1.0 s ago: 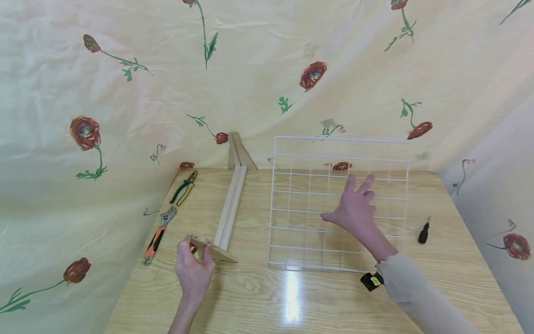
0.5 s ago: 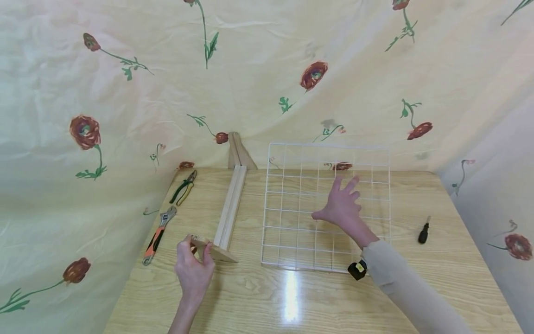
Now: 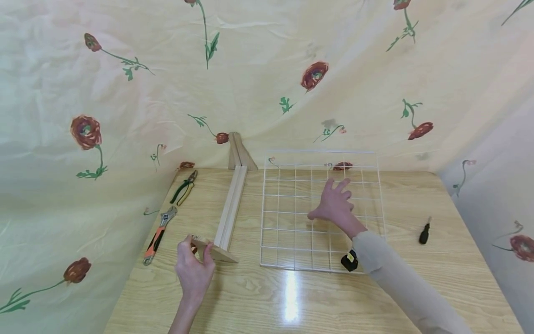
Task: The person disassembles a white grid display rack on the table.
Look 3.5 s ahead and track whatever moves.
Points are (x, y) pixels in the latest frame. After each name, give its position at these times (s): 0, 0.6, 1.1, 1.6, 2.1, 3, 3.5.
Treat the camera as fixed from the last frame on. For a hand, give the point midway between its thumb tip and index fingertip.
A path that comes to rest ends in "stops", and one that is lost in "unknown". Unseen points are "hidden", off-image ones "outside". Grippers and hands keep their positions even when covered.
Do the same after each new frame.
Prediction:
white wire grid panel: (322, 212) (311, 213) (309, 215) stops
right hand: (329, 197) (320, 198) (316, 201) (315, 203) stops

